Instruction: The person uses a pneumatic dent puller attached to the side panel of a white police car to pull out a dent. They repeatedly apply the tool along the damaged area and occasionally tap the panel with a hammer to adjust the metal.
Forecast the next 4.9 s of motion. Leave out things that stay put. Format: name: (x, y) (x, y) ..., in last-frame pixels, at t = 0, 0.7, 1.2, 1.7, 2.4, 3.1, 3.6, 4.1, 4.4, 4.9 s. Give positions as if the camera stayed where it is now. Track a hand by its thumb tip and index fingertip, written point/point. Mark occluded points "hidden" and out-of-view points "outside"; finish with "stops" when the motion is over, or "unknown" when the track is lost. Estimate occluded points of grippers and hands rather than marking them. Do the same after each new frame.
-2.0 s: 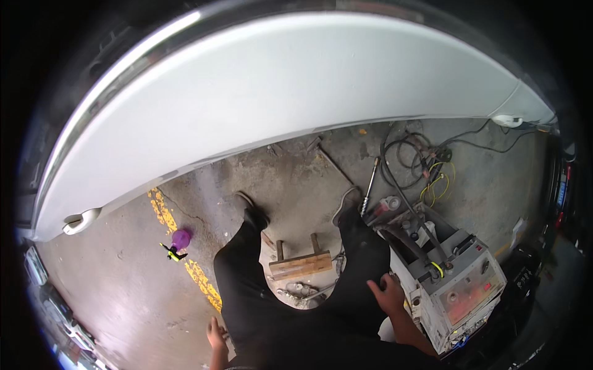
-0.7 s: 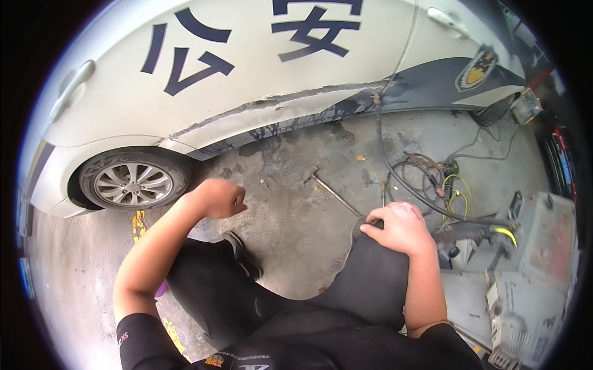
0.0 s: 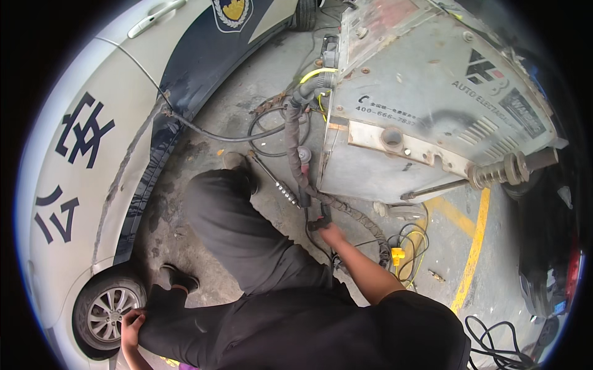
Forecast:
left hand: (144, 319)/(145, 316) (160, 281)/(161, 283) (239, 254)/(240, 243) (248, 244)/(248, 236) (241, 247)/(243, 241) (150, 277)/(150, 273) (161, 281)/(160, 276) (168, 282)/(167, 277) stops
right hand: (317, 227)/(322, 225) (318, 236)/(324, 237) (298, 252)/(301, 250) (309, 244)/(327, 233) (307, 246)/(323, 234) (304, 238)/(316, 231) (299, 240)/(304, 236) (296, 235)/(305, 233) (297, 231)/(304, 231) (291, 226)/(295, 230)

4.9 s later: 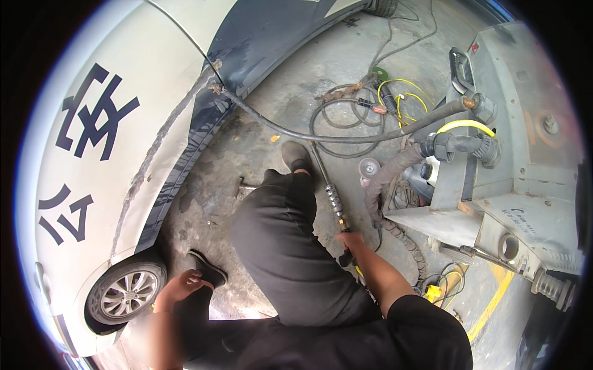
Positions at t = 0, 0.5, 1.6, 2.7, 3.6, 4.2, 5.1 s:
slide-hammer dent puller with black grip: (334, 199) (338, 206) (211, 252) (235, 278) (251, 223) (321, 148) (320, 140)
left hand: (200, 284)/(199, 276) (197, 283)/(198, 275) (174, 259)/(211, 263) (204, 275)/(229, 273) (111, 224)/(144, 259) (292, 106)/(303, 121) (290, 101)/(300, 114)
right hand: (339, 237)/(342, 242) (348, 244)/(353, 246) (272, 332)/(292, 305) (403, 295)/(410, 281) (381, 344)/(385, 306) (389, 215)/(392, 198) (384, 199)/(388, 183)

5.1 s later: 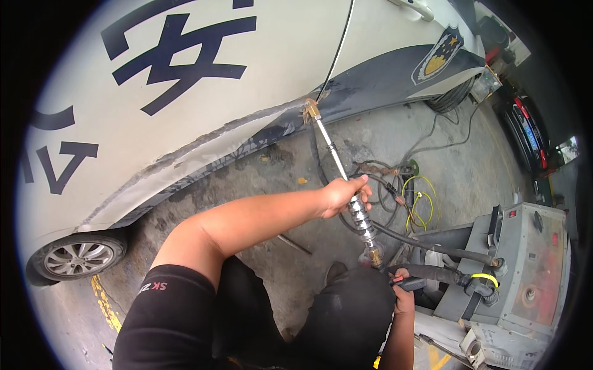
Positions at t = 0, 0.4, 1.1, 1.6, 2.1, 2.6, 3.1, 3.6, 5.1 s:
left hand: (365, 176)/(368, 193) (367, 178)/(361, 189) (364, 167)/(360, 184) (357, 172)/(361, 191) (353, 171)/(357, 189) (352, 172)/(355, 190) (351, 172)/(352, 189) (360, 172)/(353, 187) (367, 187)/(352, 181)
right hand: (393, 289)/(398, 276) (389, 290)/(394, 271) (386, 287)/(391, 272) (379, 289)/(387, 277) (377, 287)/(385, 279) (378, 287)/(387, 278) (378, 287)/(385, 277) (379, 283)/(385, 267) (378, 287)/(379, 276)

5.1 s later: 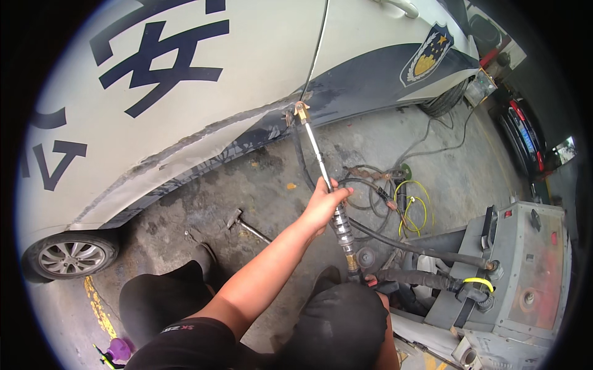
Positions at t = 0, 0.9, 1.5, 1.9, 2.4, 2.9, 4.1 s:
left hand: (351, 190)/(337, 184) (346, 188)/(332, 183) (348, 176)/(343, 182) (349, 176)/(343, 186) (352, 180)/(337, 180) (354, 190)/(334, 180) (353, 193)/(340, 179)
right hand: (368, 294)/(369, 282) (362, 292)/(366, 283) (358, 286)/(362, 274) (361, 287)/(363, 273) (365, 290)/(367, 275) stops

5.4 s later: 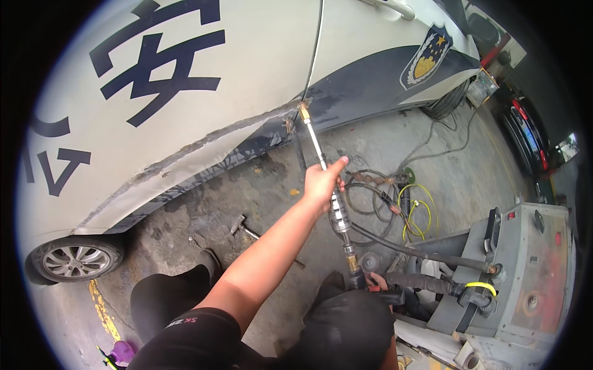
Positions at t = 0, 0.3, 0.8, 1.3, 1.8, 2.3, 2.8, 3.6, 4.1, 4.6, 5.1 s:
slide-hammer dent puller with black grip: (339, 215) (343, 229) (346, 223) (343, 226) (342, 237) (332, 228) (333, 228) (331, 224) (333, 227) (356, 239) outside
left hand: (349, 165)/(340, 181) (348, 180)/(342, 189) (354, 190)/(344, 186) (358, 199)/(339, 185) (357, 207)/(339, 197) (346, 201)/(328, 189) (345, 199)/(330, 188) (336, 192)/(327, 178) (335, 190)/(332, 185) (365, 193)/(360, 192) (151, 320)/(163, 316)
right hand: (367, 291)/(371, 274) (370, 288)/(361, 278) (372, 293)/(371, 283) (372, 296)/(373, 285) (368, 297)/(370, 287) (363, 297)/(366, 287) (358, 294)/(362, 284) (354, 295)/(360, 276) (357, 291)/(354, 281) (365, 317)/(371, 298) outside

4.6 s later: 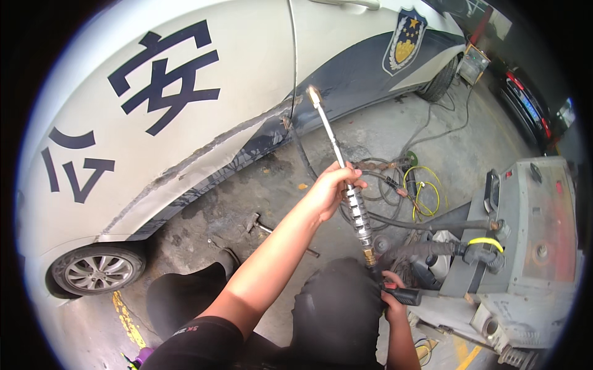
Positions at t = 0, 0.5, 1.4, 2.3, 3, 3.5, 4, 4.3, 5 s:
slide-hammer dent puller with black grip: (359, 215) (267, 337) (162, 325) (162, 324) (158, 319) stops
metal body hammer: (271, 232) (271, 232) (271, 232) (272, 219) (269, 139) (271, 142) (266, 138) (265, 142) (270, 141)
left hand: (358, 168)/(353, 169) (171, 261)/(182, 261) (104, 296)/(107, 295) (106, 298)/(112, 294) (103, 293)/(106, 291) stops
right hand: (380, 293)/(383, 275) outside/(385, 351) (290, 268)/(286, 264) (265, 233)/(270, 247) (270, 151)/(244, 169) (266, 151)/(237, 166) (264, 148)/(237, 166) (263, 149)/(235, 168) (268, 150)/(242, 170)

